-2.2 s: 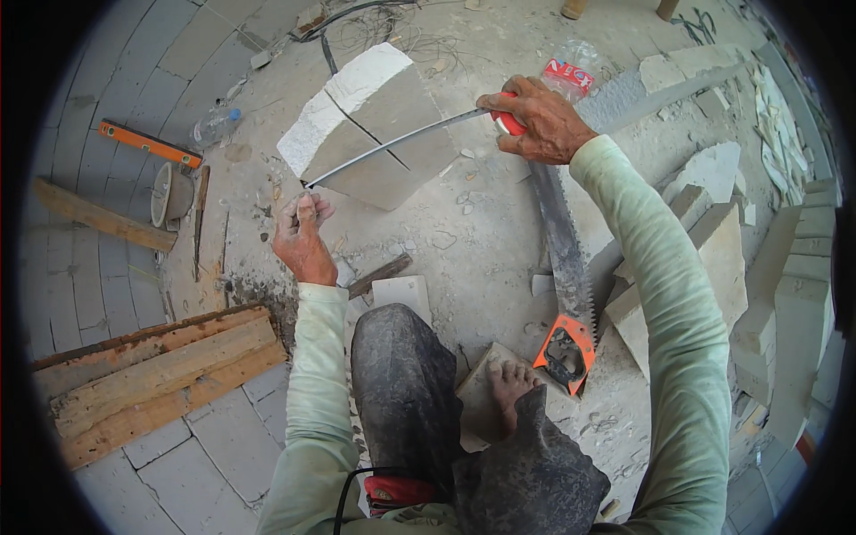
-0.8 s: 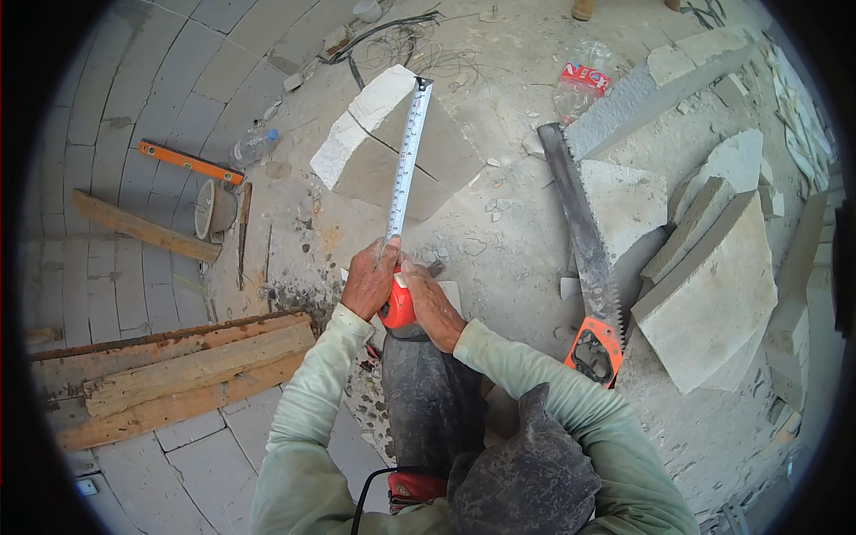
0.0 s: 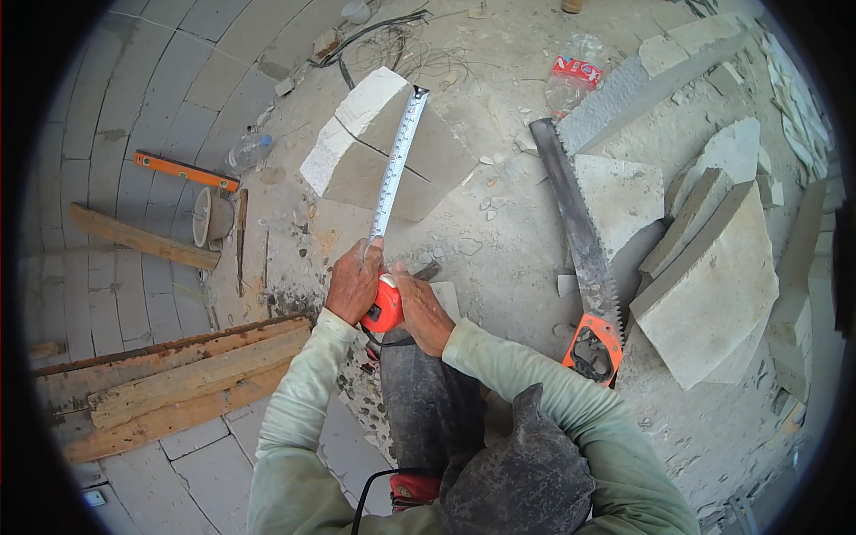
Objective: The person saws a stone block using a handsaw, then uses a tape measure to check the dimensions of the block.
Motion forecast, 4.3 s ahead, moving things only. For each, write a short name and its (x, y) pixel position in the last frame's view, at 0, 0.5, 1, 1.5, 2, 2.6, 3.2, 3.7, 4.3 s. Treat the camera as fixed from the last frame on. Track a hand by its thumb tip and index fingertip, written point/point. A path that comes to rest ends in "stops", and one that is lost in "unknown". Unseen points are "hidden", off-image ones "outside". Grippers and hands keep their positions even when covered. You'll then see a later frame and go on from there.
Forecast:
red tape measure: (383, 306) (334, 286) (323, 274) (320, 271) (322, 272) (344, 287) (370, 286) (377, 308) (390, 308)
left hand: (375, 239)/(375, 256) (338, 219)/(333, 240) (331, 211)/(327, 229) (331, 209)/(326, 226) (330, 210)/(324, 225) (328, 240)/(333, 251) (336, 265)/(350, 266) (359, 274)/(360, 280) (379, 273)/(371, 275)
right hand: (398, 260)/(371, 280) (402, 274)/(396, 276) (427, 269)/(414, 276) (451, 262)/(435, 276) (461, 266)/(446, 278) (523, 321)/(530, 301) (527, 333)/(539, 308) (581, 371)/(592, 343) (558, 387)/(568, 351)

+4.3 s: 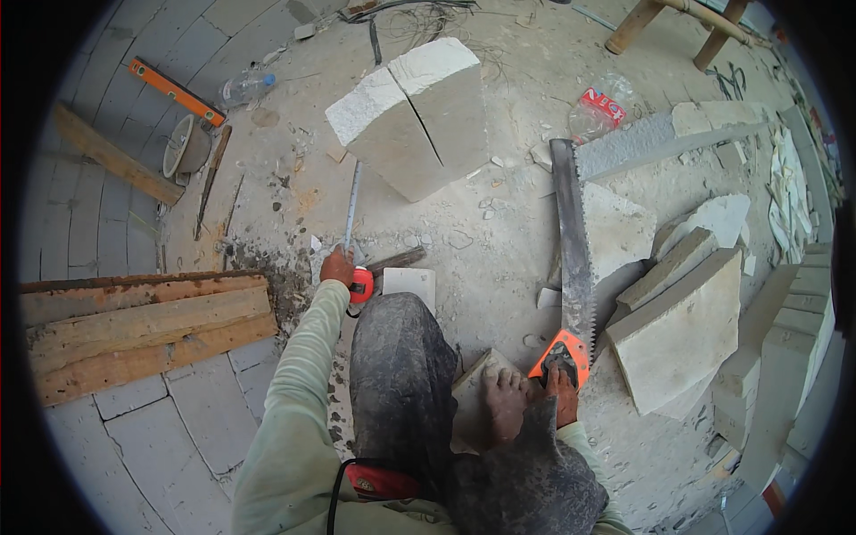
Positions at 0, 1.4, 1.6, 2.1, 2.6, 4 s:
handsaw with orange handle: (575, 261) (574, 273) (573, 270) (581, 274) (584, 265) (483, 157)
large white stone block: (411, 118) (411, 118) (416, 124) (430, 118) (420, 123) (425, 159)
left hand: (352, 246)/(341, 246) (389, 96)/(347, 48) (427, 102)/(393, 30) (433, 97)/(389, 35) (369, 137)/(332, 106) (449, 168)/(405, 115)
right hand: (517, 394)/(533, 362) (544, 390)/(561, 364) (544, 387)/(563, 363) (552, 386)/(567, 364) (566, 381)/(585, 363) (532, 266)/(544, 230)

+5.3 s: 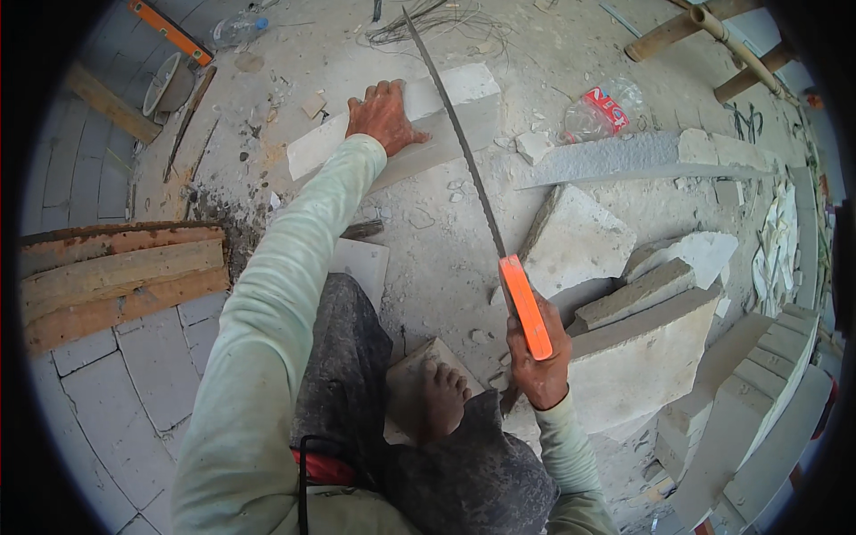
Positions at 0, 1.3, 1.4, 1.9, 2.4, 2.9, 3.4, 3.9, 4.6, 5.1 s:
handsaw with orange handle: (477, 181) (470, 175) (451, 123) (442, 121) (463, 170) (468, 192) (479, 228) (474, 221) (443, 122) (452, 147)
left hand: (423, 139)/(397, 83) (419, 127)/(398, 78) (418, 125)/(397, 76) (407, 117)/(386, 66) (411, 115)/(387, 66) (412, 104)/(390, 63) (413, 105)/(393, 60) (403, 105)/(383, 63) stops
right hand: (515, 319)/(527, 285) (494, 305)/(506, 265) (485, 247)/(496, 213) (476, 255)/(488, 214) (486, 306)/(497, 267) (490, 314)/(501, 277) (498, 331)/(509, 299) (503, 339)/(509, 311) (470, 243)/(480, 206) (482, 265)/(491, 227)

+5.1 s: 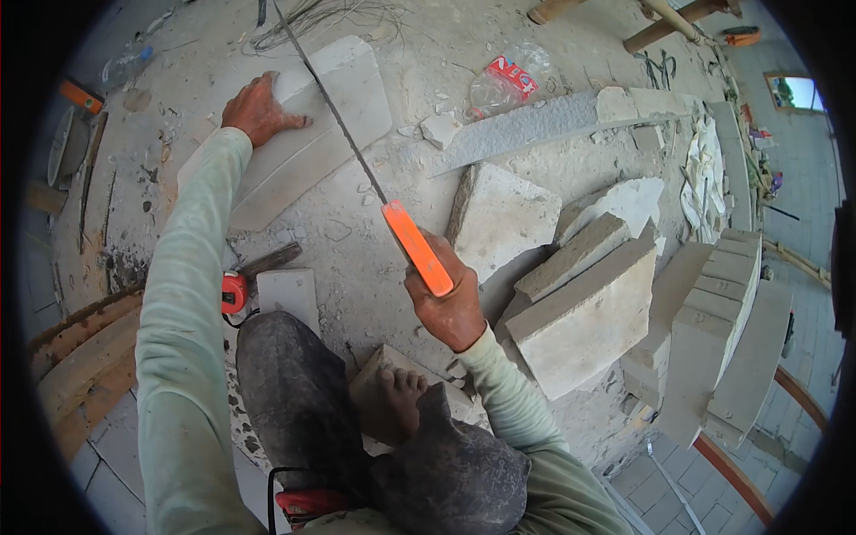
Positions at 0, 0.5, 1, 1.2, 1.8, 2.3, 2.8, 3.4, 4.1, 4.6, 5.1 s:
handsaw with orange handle: (356, 151) (378, 188) (392, 234) (349, 125) (373, 181) (390, 228) (401, 248) (359, 155) (397, 230) (370, 175) (374, 176)
large white stone block: (300, 134) (309, 131) (300, 131) (311, 134) (311, 132) (301, 132) (301, 134) (309, 133) (307, 134) (301, 146) (319, 155)
left hand: (299, 115)/(266, 71) (306, 118)/(276, 74) (296, 111)/(268, 69) (305, 115)/(275, 72) (306, 113)/(278, 74) (293, 110)/(267, 68) (296, 111)/(267, 69) (304, 114)/(278, 76) (302, 122)/(271, 76) (309, 130)/(273, 84) (232, 120)/(200, 85)
right hand: (414, 272)/(415, 229) (438, 322)/(440, 278) (456, 351)/(448, 318) (401, 241)/(401, 202) (426, 297)/(425, 260) (447, 340)/(447, 304) (452, 346)/(450, 315) (412, 271)/(411, 233) (456, 341)/(454, 310) (426, 283)/(426, 244) (429, 301)/(426, 268)

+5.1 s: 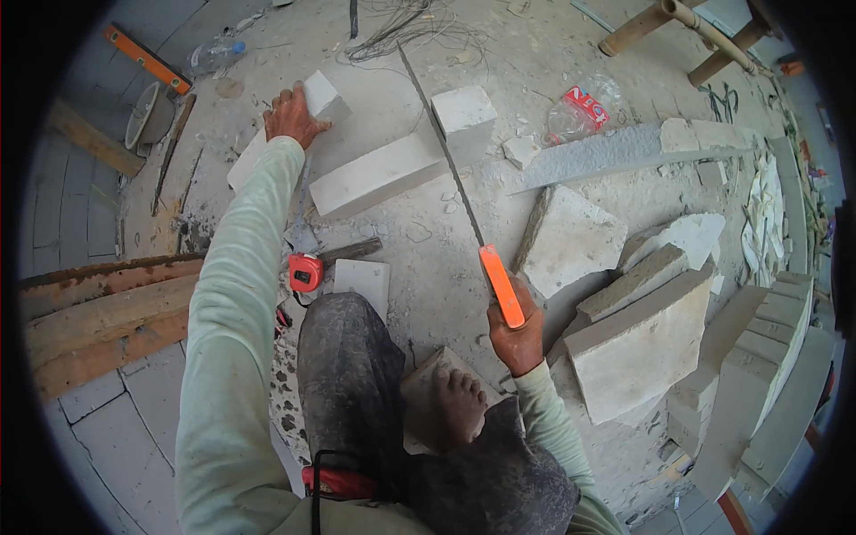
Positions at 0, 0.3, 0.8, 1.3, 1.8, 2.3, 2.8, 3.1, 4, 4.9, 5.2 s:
handsaw with orange handle: (457, 183) (452, 181) (461, 186) (462, 189) (464, 184) (457, 193) (453, 184) (457, 213) (460, 183) (471, 192) (462, 199)
large white stone block: (408, 163) (408, 163) (408, 163) (408, 163) (421, 152) (418, 160) (425, 155) stops
narrow rectangular white stone piece: (284, 134) (299, 159) (273, 131) (252, 164) (243, 160) stops
left hand: (326, 119)/(297, 83) (333, 152)/(309, 115) (294, 121)/(262, 89) (269, 141)/(249, 118) (430, 175)/(402, 125) (416, 186)/(405, 132) (421, 177)/(409, 137) stops
right hand: (494, 303)/(495, 272) (492, 304)/(495, 276) (498, 302)/(499, 276) (496, 306)/(500, 280) (495, 308)/(501, 279) (477, 314)/(488, 290) (462, 297)/(476, 278) (468, 340)/(478, 314) (480, 304)/(488, 276) (494, 309)/(500, 286) (480, 324)/(488, 299)

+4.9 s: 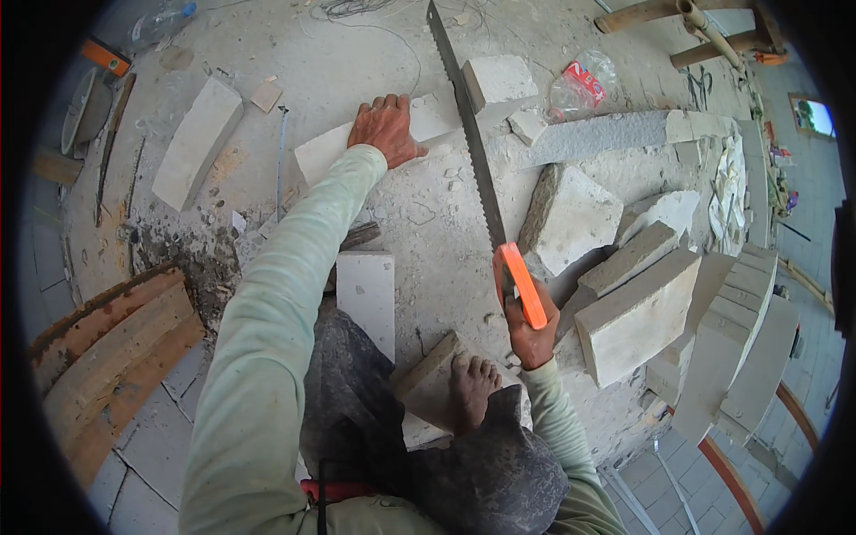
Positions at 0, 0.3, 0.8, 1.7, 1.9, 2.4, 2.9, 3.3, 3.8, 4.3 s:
handsaw with orange handle: (481, 174) (473, 182) (472, 187) (477, 212) (470, 163) (465, 145) (465, 159) (453, 172) (511, 230) (570, 222)
left hand: (417, 148)/(401, 104) (413, 150)/(398, 103) (406, 150)/(394, 101) (410, 143)/(398, 95) (409, 139)/(399, 90) (406, 142)/(394, 94) (409, 139)/(391, 88) (383, 98)/(365, 76) (418, 104)/(387, 66) (473, 101)/(450, 29)
right hand: (513, 295)/(516, 271) (502, 312)/(507, 286) (497, 309)/(502, 283) (498, 312)/(505, 285) (500, 286)/(506, 258) (486, 275)/(495, 243) (484, 284)/(500, 250) (456, 303)/(480, 257) (525, 382)/(546, 359) (537, 338)/(567, 309)

